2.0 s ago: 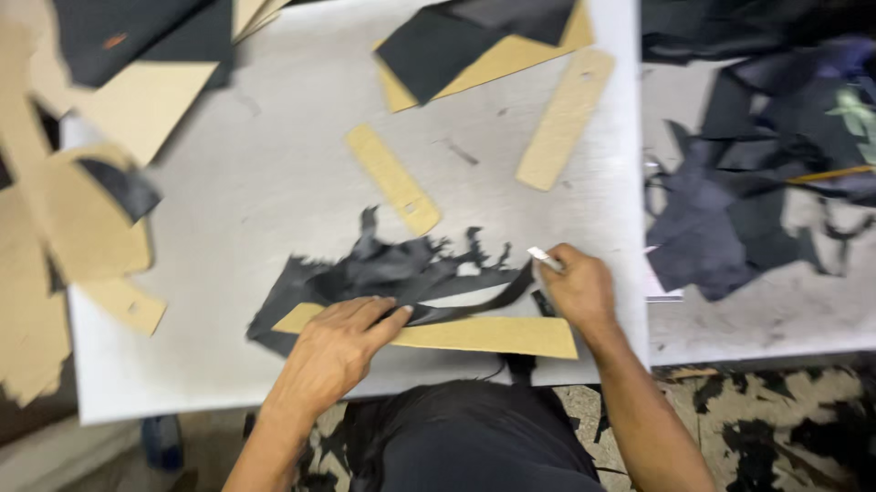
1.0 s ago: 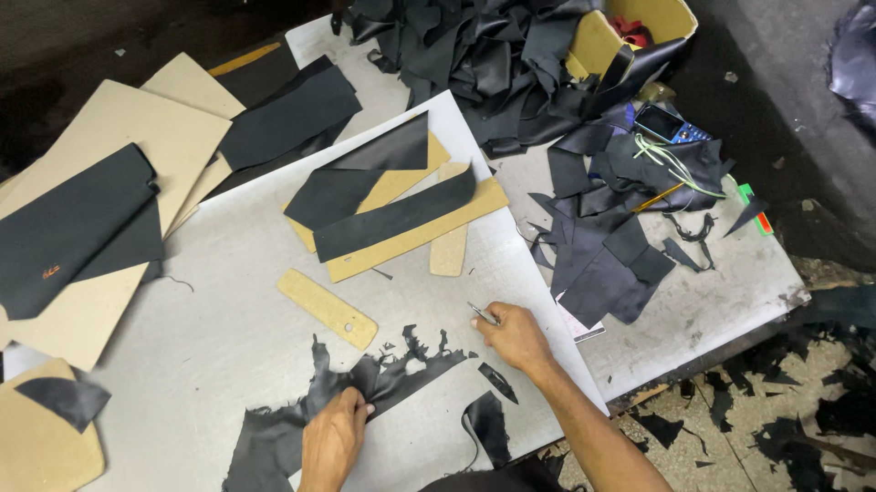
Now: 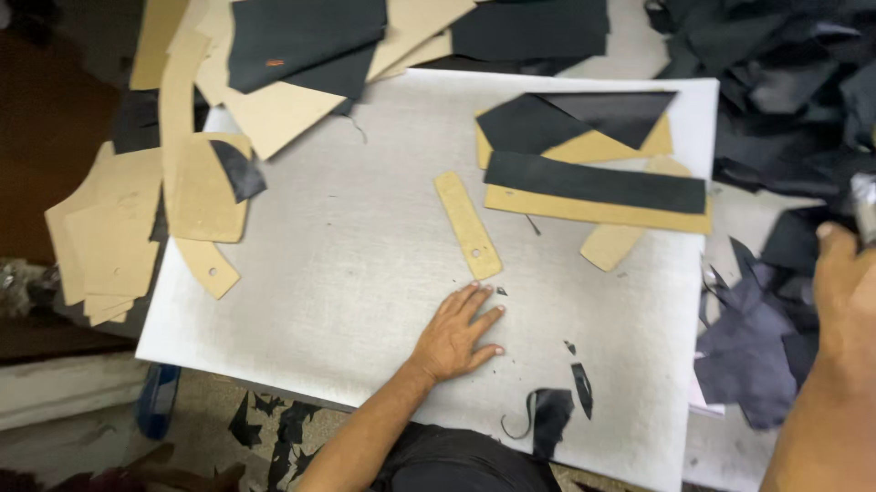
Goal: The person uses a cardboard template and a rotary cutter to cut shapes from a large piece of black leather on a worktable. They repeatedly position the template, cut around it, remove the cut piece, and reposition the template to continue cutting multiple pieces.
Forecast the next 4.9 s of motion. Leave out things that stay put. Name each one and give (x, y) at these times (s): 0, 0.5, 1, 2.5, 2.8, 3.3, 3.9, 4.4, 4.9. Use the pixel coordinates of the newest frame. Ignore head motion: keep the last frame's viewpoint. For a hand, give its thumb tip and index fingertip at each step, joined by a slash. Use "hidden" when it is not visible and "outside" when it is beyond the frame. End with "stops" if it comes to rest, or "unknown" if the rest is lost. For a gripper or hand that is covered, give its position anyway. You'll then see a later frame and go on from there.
metal cutting knife: (864, 208) (535, 409) (767, 139) (608, 398) (610, 397) (564, 377) (646, 329) (754, 408) (673, 411)
large irregular black leather hide: hidden hidden (814, 53) (590, 330) (531, 325) (291, 318) (327, 316) (325, 355) (395, 356)
short rounded cardboard template with hole: (468, 224) (468, 224) (475, 180) stops
left hand: (502, 349)/(500, 307) (491, 321)/(463, 274) (515, 228)/(484, 180) (475, 368)/(466, 339) (415, 324)/(418, 328) (233, 304)/(227, 289) (221, 315)/(229, 304) (39, 274)/(35, 260) unknown
right hand: (817, 251)/(859, 230) (560, 419)/(557, 408) (764, 141)/(772, 129) (602, 400)/(616, 381) (600, 388)/(615, 374) (550, 364)/(557, 351) (606, 317)/(609, 312) (715, 378)/(725, 368) (663, 399)/(680, 391)

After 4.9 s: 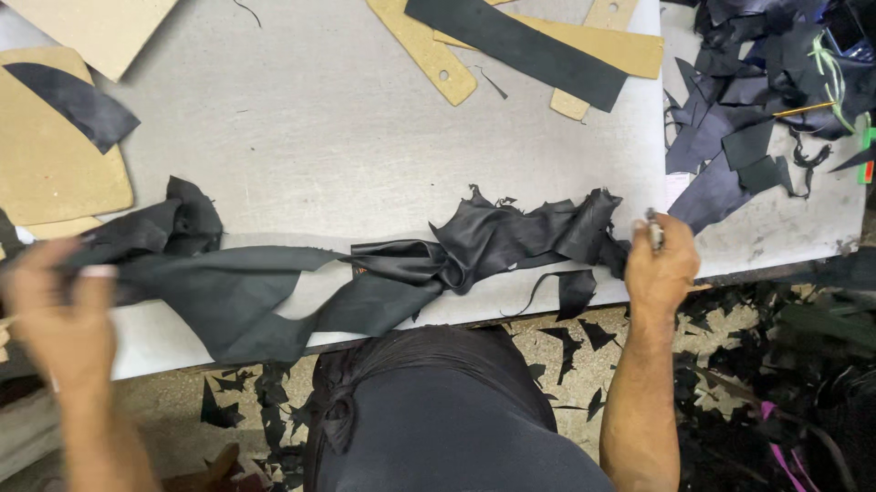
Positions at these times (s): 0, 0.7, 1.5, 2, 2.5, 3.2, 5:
metal cutting knife: (654, 232) (617, 186) (466, 195) (592, 158) (746, 114) (587, 165) hidden
large irregular black leather hide: (376, 280) (346, 279) (301, 265) (332, 243) (390, 256) (381, 250) (350, 262)
right hand: (644, 226)/(656, 213) (596, 181)/(603, 180) (477, 201)/(462, 173) (602, 185)/(604, 171) (725, 149)/(729, 141) (572, 158)/(583, 159) (562, 121)/(576, 127)

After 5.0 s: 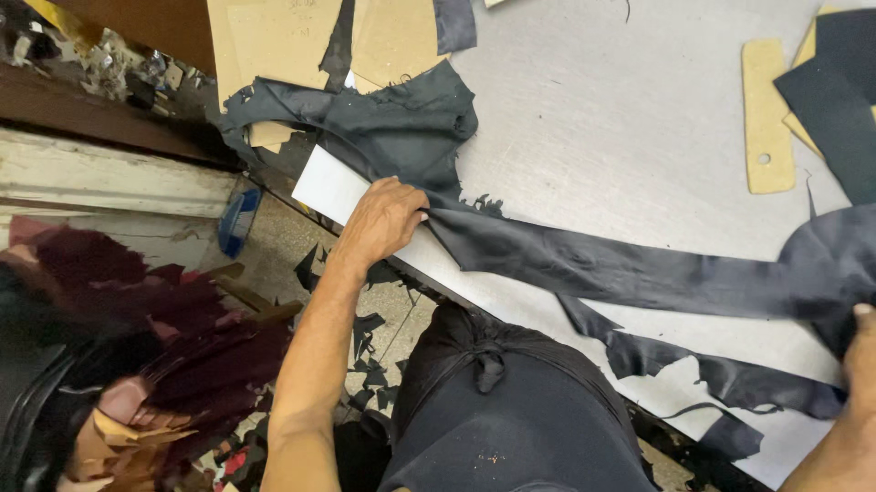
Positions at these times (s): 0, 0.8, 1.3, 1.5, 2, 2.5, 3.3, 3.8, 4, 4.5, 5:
metal cutting knife: hidden hidden hidden hidden (793, 409) (798, 413) (804, 423) (799, 425) (795, 430) (797, 427) (797, 410)
large irregular black leather hide: (534, 257) (539, 365) (609, 267) (612, 269) (606, 265) (599, 260) (597, 260) (594, 234) (593, 223) (589, 193) (584, 220)
left hand: (426, 214)/(421, 206) (370, 318)/(371, 312) (511, 158)/(551, 119) (476, 186)/(482, 163) (457, 146)/(454, 137) (483, 168)/(480, 152) (419, 143)/(419, 142) unknown
right hand: (849, 277)/(853, 291) outside outside outside (805, 390)/(802, 397) (800, 406)/(799, 412) (803, 413)/(802, 423) (802, 411)/(801, 418) (800, 418)/(796, 425) (803, 414)/(801, 422) (809, 390)/(807, 401)

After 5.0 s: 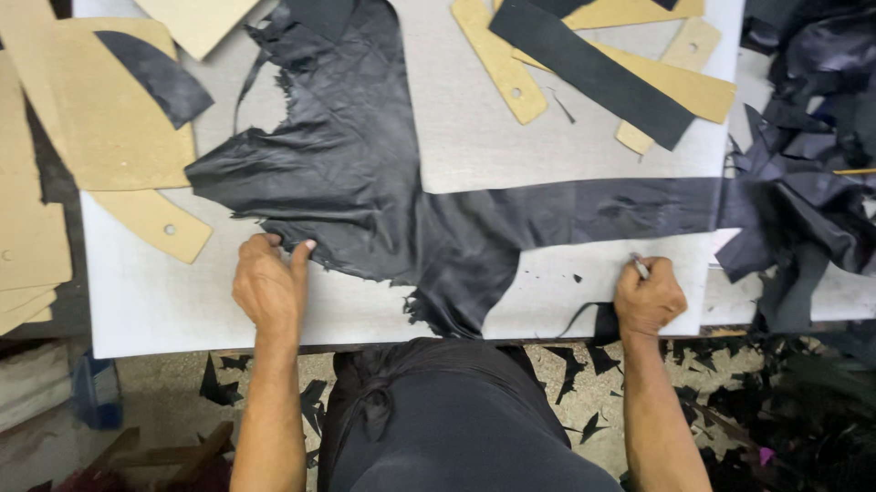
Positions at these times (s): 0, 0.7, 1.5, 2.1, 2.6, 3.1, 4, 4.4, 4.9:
metal cutting knife: (641, 268) (733, 237) hidden hidden (734, 225) (709, 187) (648, 205) outside (837, 128)
large irregular black leather hide: (411, 212) (416, 232) (424, 239) (419, 223) stops
wide rectangular black leather piece: outside outside outside outside outside outside (545, 133) (549, 131) (554, 136)
wide rectangular cardboard template: (623, 11) (623, 11) (623, 11) (623, 11) (623, 11) (623, 11) (623, 11) outside (742, 33)
left hand: (307, 243)/(277, 244) (269, 243)/(261, 241) (310, 268)/(300, 263) (421, 247)/(391, 193) (491, 302)/(499, 232) (578, 309)/(590, 245) (492, 243)/(469, 204) (476, 238)/(462, 207) (531, 114)/(510, 114)
right hand: (639, 249)/(642, 257) (709, 222)/(736, 216) unknown

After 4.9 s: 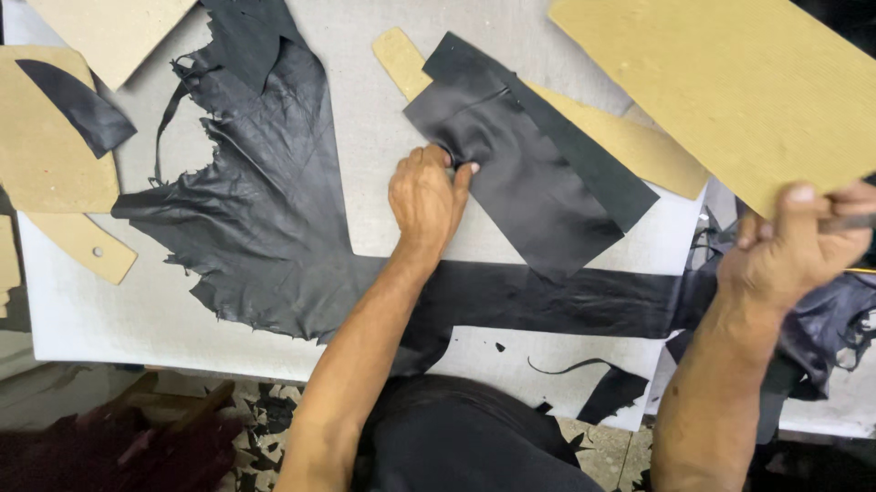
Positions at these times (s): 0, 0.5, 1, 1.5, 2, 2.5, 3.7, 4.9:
metal cutting knife: (842, 223) (740, 365) (662, 412) (684, 482) (640, 406) (637, 397) (639, 376) (668, 405)
wide rectangular black leather piece: (513, 178) (383, 279) (388, 280) (295, 277) (285, 271) (281, 275) (276, 277) (128, 258)
wide rectangular cardboard template: (732, 89) (712, 181) (633, 257) (627, 318) (551, 281) (572, 266) (555, 225) (607, 252)
left hand: (473, 160)/(450, 159) (346, 333)/(346, 345) (315, 299)/(289, 275) (206, 311)/(195, 297) (185, 316)/(169, 295) (186, 316)/(176, 292) (171, 292)/(146, 262) (320, 317)/(291, 262)
right hand: (802, 189)/(817, 193) (811, 360)/(783, 375) (730, 395)/(731, 407) (698, 446)/(704, 454) (641, 377)/(658, 382) (666, 361)/(673, 370) (655, 330)/(660, 338) (665, 366)/(665, 368)

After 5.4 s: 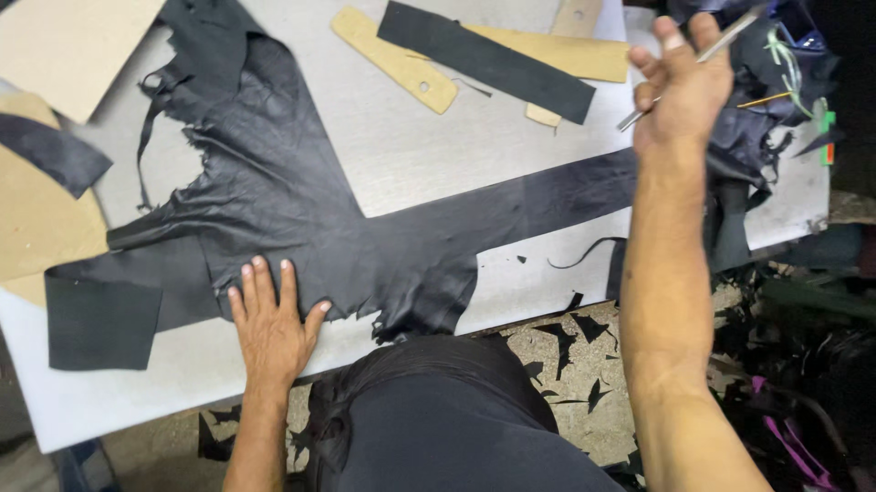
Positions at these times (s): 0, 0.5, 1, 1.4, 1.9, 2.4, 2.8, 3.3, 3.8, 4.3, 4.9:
metal cutting knife: (691, 66) (531, 231) (592, 199) (595, 192) (598, 192) (600, 193) (602, 194) (609, 193) (611, 192) (613, 187) (608, 161)
large irregular black leather hide: (349, 246) (349, 246) (349, 246) (349, 246) (349, 246) (349, 246) (349, 246) (349, 246) (343, 251) (342, 250) (379, 330)
left hand: (327, 302)/(283, 262) (319, 304)/(279, 266) (306, 290)/(264, 262) (303, 282)/(267, 257) (307, 280)/(270, 254) (315, 284)/(276, 256) (247, 299)/(227, 324) (240, 308)/(214, 334) (247, 286)/(234, 301) (243, 288)/(237, 306) (286, 377)/(292, 369)
right hand: (673, 32)/(699, 12) (546, 228)/(538, 199) (590, 189)/(598, 177) (591, 185)/(598, 172) unknown

